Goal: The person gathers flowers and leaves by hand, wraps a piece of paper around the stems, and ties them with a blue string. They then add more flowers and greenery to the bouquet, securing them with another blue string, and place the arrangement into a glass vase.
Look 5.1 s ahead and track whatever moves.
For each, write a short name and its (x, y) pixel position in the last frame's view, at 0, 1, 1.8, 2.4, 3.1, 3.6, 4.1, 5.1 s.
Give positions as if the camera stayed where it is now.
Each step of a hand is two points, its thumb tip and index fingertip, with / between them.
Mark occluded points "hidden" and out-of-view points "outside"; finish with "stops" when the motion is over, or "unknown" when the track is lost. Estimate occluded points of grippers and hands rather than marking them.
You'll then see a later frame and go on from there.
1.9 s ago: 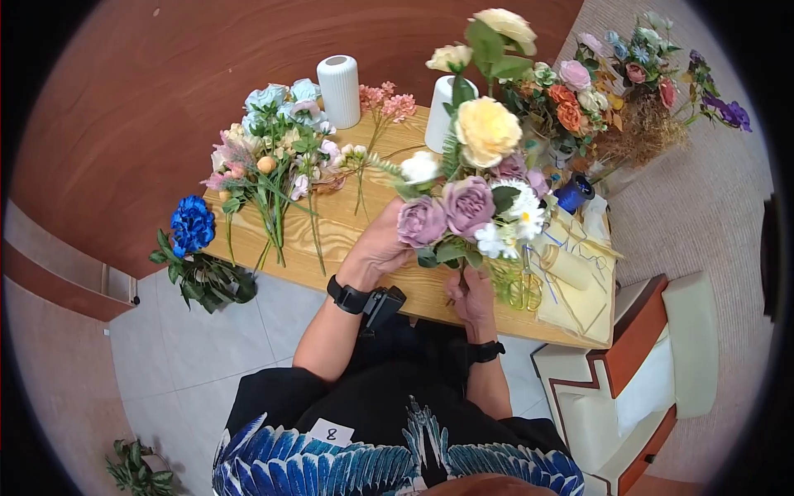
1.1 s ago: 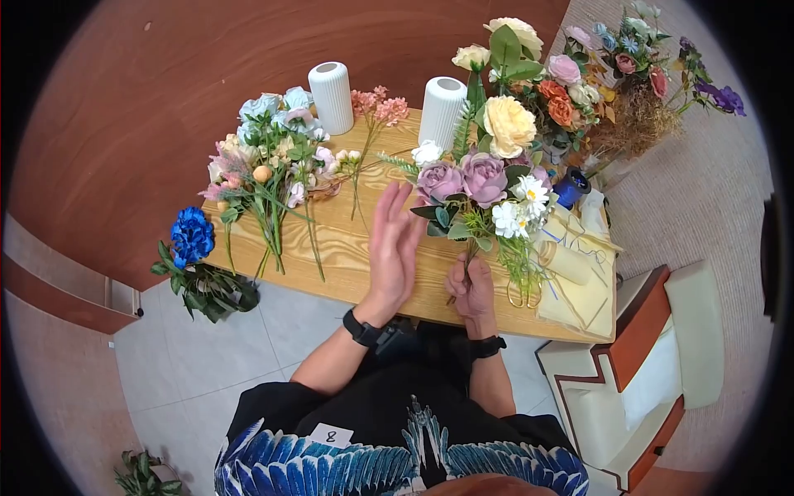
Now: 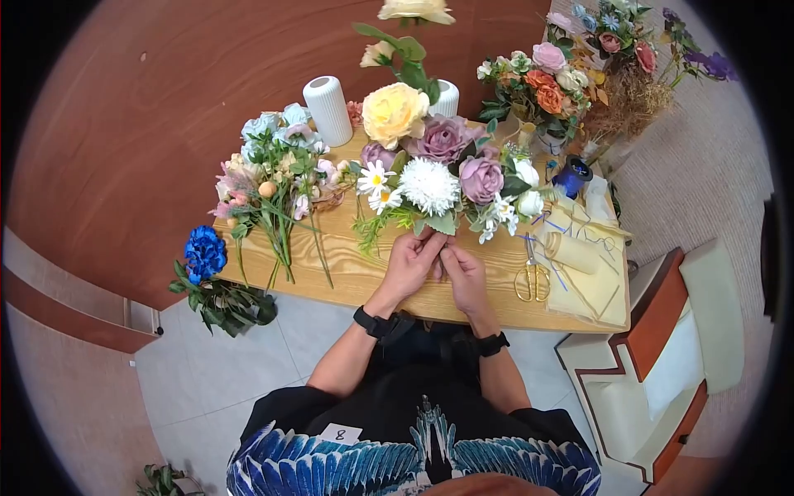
mixed bouquet of yellow, mauve and white flowers: (433, 162) (434, 140) (434, 153) (437, 162) (437, 153) (435, 155) (428, 171) (212, 244)
left hand: (442, 235)/(451, 233) (443, 226)/(452, 233) (441, 230)/(449, 230) (439, 232)/(444, 239) (435, 241)/(445, 238) (437, 240)/(445, 242) (423, 253)/(431, 256) (250, 296)/(257, 286)
right hand: (444, 251)/(433, 255) (450, 244)/(438, 239) (441, 247)/(432, 242) (438, 248)/(432, 246) (437, 250)/(428, 250) (437, 251)/(428, 255) (446, 259)/(441, 254) (291, 218)/(298, 218)

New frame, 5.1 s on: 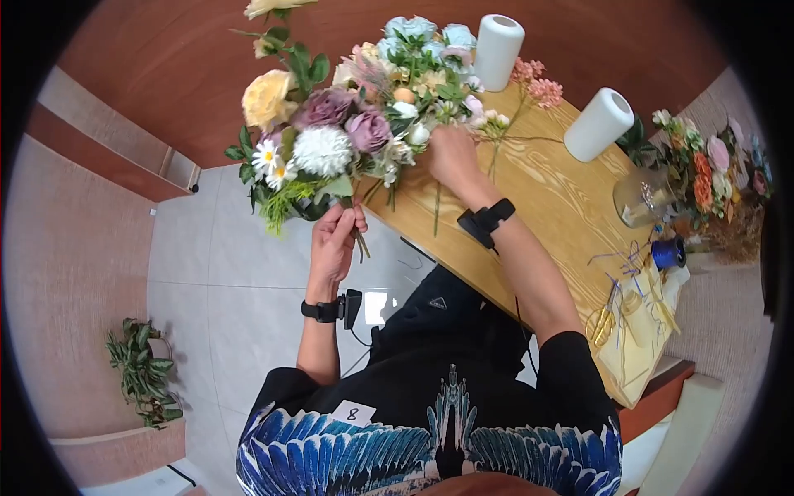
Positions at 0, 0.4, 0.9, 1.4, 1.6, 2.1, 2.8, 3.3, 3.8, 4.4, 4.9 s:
mixed bouquet of yellow, mauve and white flowers: (323, 131) (319, 135) (473, 194) (516, 209) (520, 210) (513, 196) (538, 185) (548, 182) (559, 182) stops
pink lavender sprig: (376, 81) (487, 53) (641, 195) (633, 201) (623, 187) (624, 181) (626, 163) (635, 170) (645, 175) (654, 176) (654, 182)
left hand: (348, 212)/(358, 201) (355, 209)/(362, 211) (468, 254)/(475, 230) (508, 274)/(514, 257) (509, 269)/(514, 257) (506, 265)/(514, 245) (521, 259)/(530, 252) (522, 256)/(529, 257) (526, 257)/(528, 260) (529, 256)/(532, 259) (529, 252)/(534, 251)
right hand: (429, 144)/(435, 148) (488, 145)/(486, 137) (564, 246)/(561, 233) (556, 278)/(565, 257) (535, 273)/(546, 253) (530, 270)/(547, 246) (536, 256)/(540, 243) (539, 252)/(540, 241) (549, 245)/(554, 235) (561, 245)/(570, 233) (558, 241)/(562, 235)

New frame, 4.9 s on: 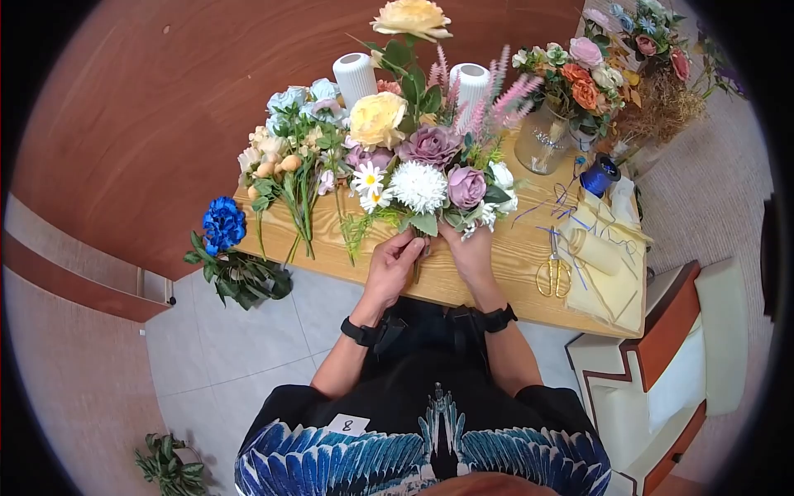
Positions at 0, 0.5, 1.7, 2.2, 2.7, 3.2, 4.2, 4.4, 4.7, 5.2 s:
pink lavender sprig: (481, 114) (485, 113) (490, 111) (488, 108) (497, 115) (487, 108) (490, 103) (484, 104) (482, 96) (488, 103)
left hand: (421, 240)/(429, 238) (422, 240)/(430, 236) (424, 244)/(435, 239) (426, 246)/(437, 241) (427, 247)/(438, 243) (428, 246)/(440, 239) (432, 244)/(444, 237) (433, 246)/(444, 241) stops
right hand: (439, 219)/(442, 212) (442, 216)/(444, 212) (446, 225)/(452, 214) (448, 225)/(453, 214) (455, 227)/(450, 219) (457, 223)/(454, 212) (451, 227)/(450, 217) (448, 230)/(449, 219) stops

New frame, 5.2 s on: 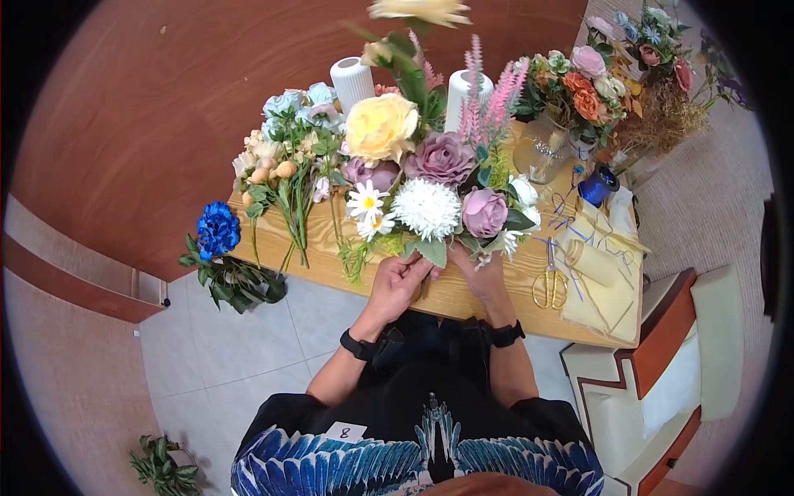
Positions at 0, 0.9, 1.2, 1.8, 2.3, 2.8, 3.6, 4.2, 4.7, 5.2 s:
mixed bouquet of yellow, mauve and white flowers: (429, 181) (462, 190) (406, 195) (215, 230) (206, 246) (265, 224) (289, 223) (285, 227) (293, 218) (335, 232)
pink lavender sprig: (489, 114) (519, 139) (445, 134) (212, 170) (202, 189) (273, 152) (297, 153) (294, 155) (296, 147) (379, 157)
long stem with pale pink blooms: hidden (328, 179) (328, 179) (328, 179) (339, 171) (363, 157) (377, 159) (378, 164) (374, 174) hidden
left hand: (429, 262)/(440, 261) (450, 274)/(457, 279) (406, 280)/(415, 282) (271, 272)/(278, 266) (260, 282)/(266, 275) (298, 273)/(307, 274) (311, 274)/(319, 271) (313, 279)/(320, 277) (314, 272)/(324, 278) (349, 291)/(357, 292)
right hand: (446, 248)/(448, 235) (479, 256)/(477, 251) (475, 253)/(468, 248) (368, 245)/(371, 246) (344, 212)/(348, 214) (370, 208)/(372, 209) (378, 211)/(385, 215) (380, 206)/(384, 210) (385, 209)/(389, 207) (391, 175)/(379, 171)

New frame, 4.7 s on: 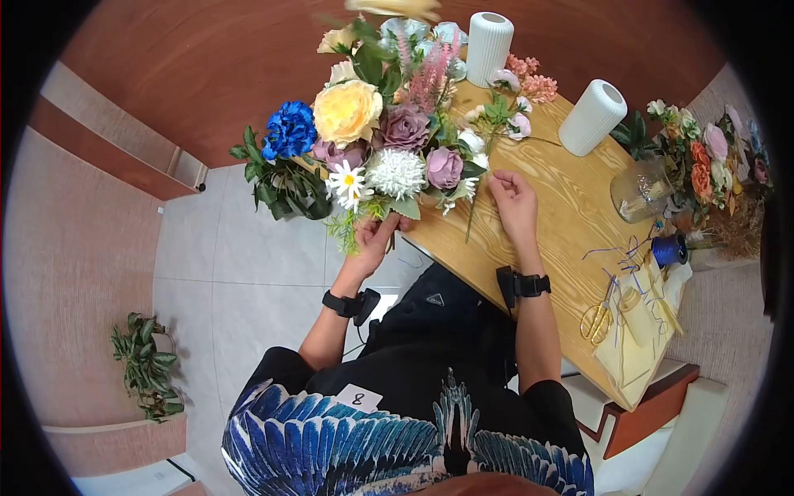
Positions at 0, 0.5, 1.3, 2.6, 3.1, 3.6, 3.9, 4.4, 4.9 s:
mixed bouquet of yellow, mauve and white flowers: (396, 149) (436, 181) (464, 192) (487, 195) (486, 193) (469, 189) (476, 187) (473, 173) (504, 153)
pink lavender sprig: (427, 77) (521, 129) (547, 146) hidden hidden (544, 150) (552, 147) (546, 137) (566, 122)
left hand: (397, 214)/(405, 224) (427, 248)/(433, 251) (434, 254)/(438, 256) (445, 255)/(448, 268) (452, 258)/(453, 269) (449, 258)/(454, 267) (453, 258)/(460, 262) (457, 253)/(468, 255) (481, 242)/(491, 246)
right hand: (491, 179)/(493, 178) (536, 155)/(517, 143) (535, 168)/(524, 148) (525, 124)/(516, 122) (511, 121)/(515, 142) (560, 122)/(551, 118) (559, 171)/(559, 187) (569, 165)/(561, 172) (508, 238)/(505, 230)

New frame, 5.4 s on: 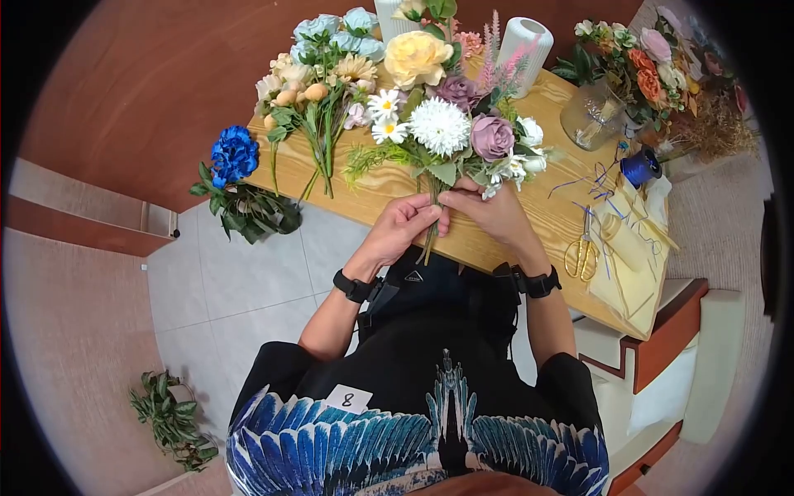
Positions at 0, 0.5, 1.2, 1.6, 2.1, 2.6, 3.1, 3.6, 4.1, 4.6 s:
mixed bouquet of yellow, mauve and white flowers: (443, 109) (430, 119) (389, 93) (396, 101) (250, 138) (203, 174) (187, 183) (209, 161) (208, 172) (210, 178)
pink lavender sprig: (496, 64) (486, 64) (430, 40) (436, 39) (255, 68) (199, 103) (184, 120) (216, 97) (209, 108) (211, 115)
long stem with pale pink blooms: hidden hidden hidden hidden (420, 109) (416, 108) (460, 89) (459, 108) stops
left hand: (438, 210)/(448, 214) (435, 212)/(441, 219) (419, 189)/(430, 186) (423, 193)/(435, 189) (326, 201)/(334, 200) (281, 208)/(284, 200) (261, 210)/(264, 202) (284, 201)/(286, 194) (276, 208)/(281, 201) (272, 216)/(278, 208)
right hand: (448, 196)/(452, 202) (444, 203)/(451, 209) (437, 201)/(436, 193) (434, 212)/(434, 207) (402, 223)/(402, 220) (409, 156)/(419, 152) (465, 142)/(467, 131) (474, 160)/(478, 154) (390, 133)/(392, 128) (334, 151)/(338, 138)

